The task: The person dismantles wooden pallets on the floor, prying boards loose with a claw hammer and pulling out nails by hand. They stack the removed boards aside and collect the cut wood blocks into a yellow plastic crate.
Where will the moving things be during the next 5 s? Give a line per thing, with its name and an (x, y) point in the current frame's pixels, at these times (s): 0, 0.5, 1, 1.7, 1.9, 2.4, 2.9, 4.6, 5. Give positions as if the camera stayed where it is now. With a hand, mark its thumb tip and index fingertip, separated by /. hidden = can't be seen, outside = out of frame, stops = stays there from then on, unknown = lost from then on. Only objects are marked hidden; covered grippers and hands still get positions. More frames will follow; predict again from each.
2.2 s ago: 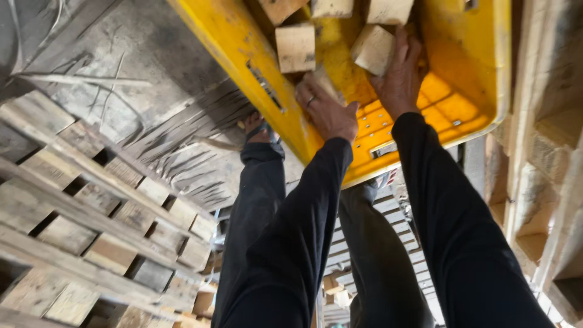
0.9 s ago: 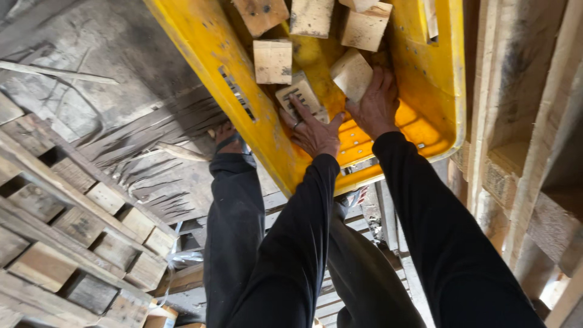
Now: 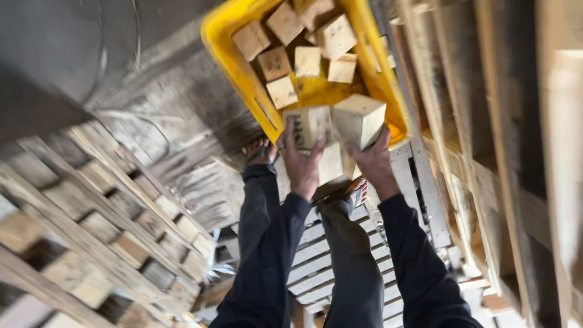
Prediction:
wood block stamped SM: (308, 128) outside outside outside outside outside outside stops
wood block with rough end: (328, 164) outside outside outside outside outside outside outside outside
smooth pale wood block: (359, 120) outside outside outside outside stops
wood block with nail holes: (351, 159) outside outside outside outside stops
left hand: (323, 141)/(289, 118) outside/(505, 313) outside outside outside outside outside outside outside
right hand: (344, 144)/(377, 116) outside outside outside outside outside outside unknown

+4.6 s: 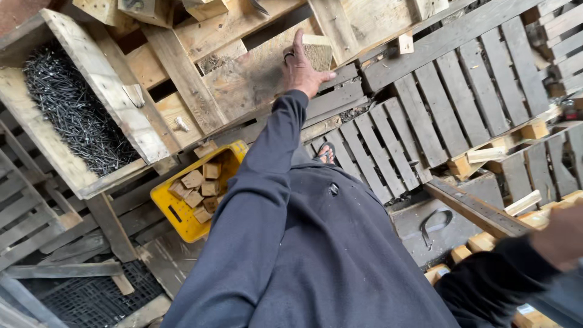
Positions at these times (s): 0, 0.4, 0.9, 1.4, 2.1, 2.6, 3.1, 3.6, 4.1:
wood block with rough end: (316, 53) (312, 59) (294, 86) (302, 78) (310, 77) (313, 75) (317, 66) (317, 72) (318, 57)
left hand: (334, 75)/(294, 26) (315, 80)/(278, 30) (304, 106)/(286, 65) (288, 103)/(283, 43) (313, 102)/(301, 58) (317, 97)/(304, 54) (315, 93)/(306, 41) (321, 94)/(312, 43) (331, 87)/(316, 17)

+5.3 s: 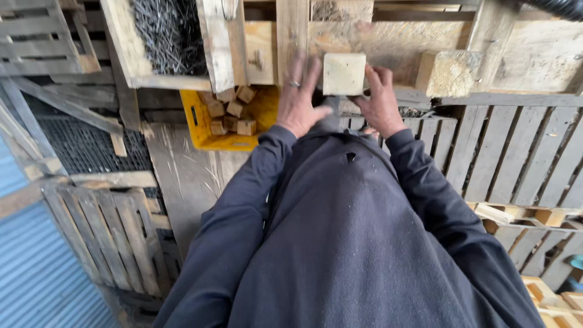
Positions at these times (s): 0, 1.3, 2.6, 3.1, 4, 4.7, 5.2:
smooth pale wood block: (344, 74) (326, 66) hidden hidden (319, 76) stops
wood block with nail holes: hidden hidden (539, 177) (478, 192) (526, 159) (580, 88) (574, 96)
left hand: (331, 111)/(320, 58) (320, 100)/(317, 39) (531, 177)/(549, 132) (439, 198)/(518, 163) (492, 86)/(502, 78) (489, 89)/(509, 79) (458, 98)/(480, 72)
right hand: (351, 96)/(364, 61) (349, 94)/(349, 65) (521, 205)/(534, 183) (443, 198)/(486, 185) (477, 165)/(527, 172) (518, 90)/outside (458, 149)/(471, 147)

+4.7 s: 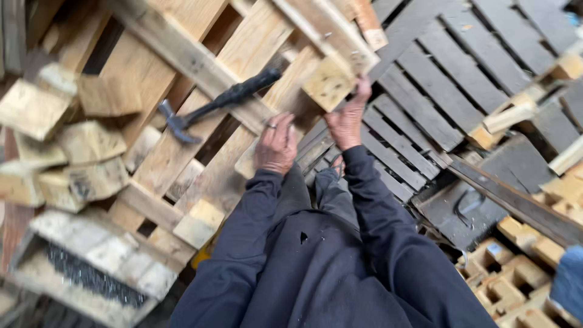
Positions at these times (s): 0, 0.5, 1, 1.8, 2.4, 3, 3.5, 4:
wood block with nail holes: (329, 83) (330, 92) (330, 92) (330, 92) (330, 84) (332, 96) (332, 100) (335, 88)
left hand: (290, 132)/(290, 118) (296, 138)/(287, 114) (334, 128)/(302, 87) (339, 111)/(303, 71) (333, 107)/(305, 76) (330, 115)/(308, 91) (323, 114)/(298, 95) (336, 104)/(307, 82)
right hand: (318, 102)/(359, 72) (333, 165)/(346, 149) (323, 166)/(332, 152) (348, 141)/(350, 130) (326, 107)/(339, 95) (321, 112)/(338, 102) (328, 110)/(335, 98) (332, 106)/(339, 96)

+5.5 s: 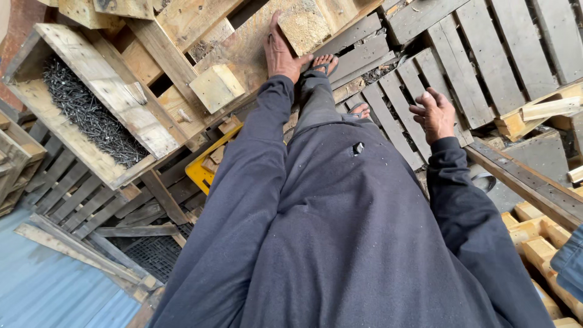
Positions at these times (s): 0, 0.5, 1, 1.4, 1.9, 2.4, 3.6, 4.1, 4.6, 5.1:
wood block with rough end: (304, 27) (308, 32) (310, 31) (313, 42) stops
left hand: (319, 49)/outside (321, 60)/(287, 16) (325, 67)/(273, 14) (289, 45)/(277, 17) outside outside outside outside outside (562, 35)/outside
right hand: (422, 88)/(425, 82) (411, 131)/(412, 130) (376, 98)/(380, 95) (356, 51)/(364, 34) (339, 39)/(344, 20) (400, 79)/(400, 84) outside outside outside (495, 3)/outside

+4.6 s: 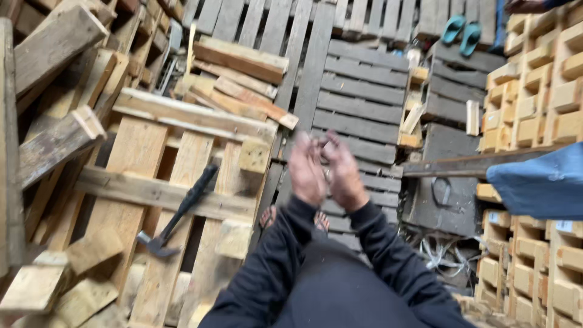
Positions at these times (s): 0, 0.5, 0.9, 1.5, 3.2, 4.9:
left hand: (297, 131)/(307, 138) (338, 134)/(356, 130) (257, 189)/(263, 187) (324, 183)/(310, 169) (311, 115)/(302, 102) unknown
right hand: (335, 146)/(331, 135) (295, 152)/(298, 144) (324, 214)/(325, 206) (352, 152)/(373, 118) (315, 124)/(308, 103) (166, 200)/(154, 193)

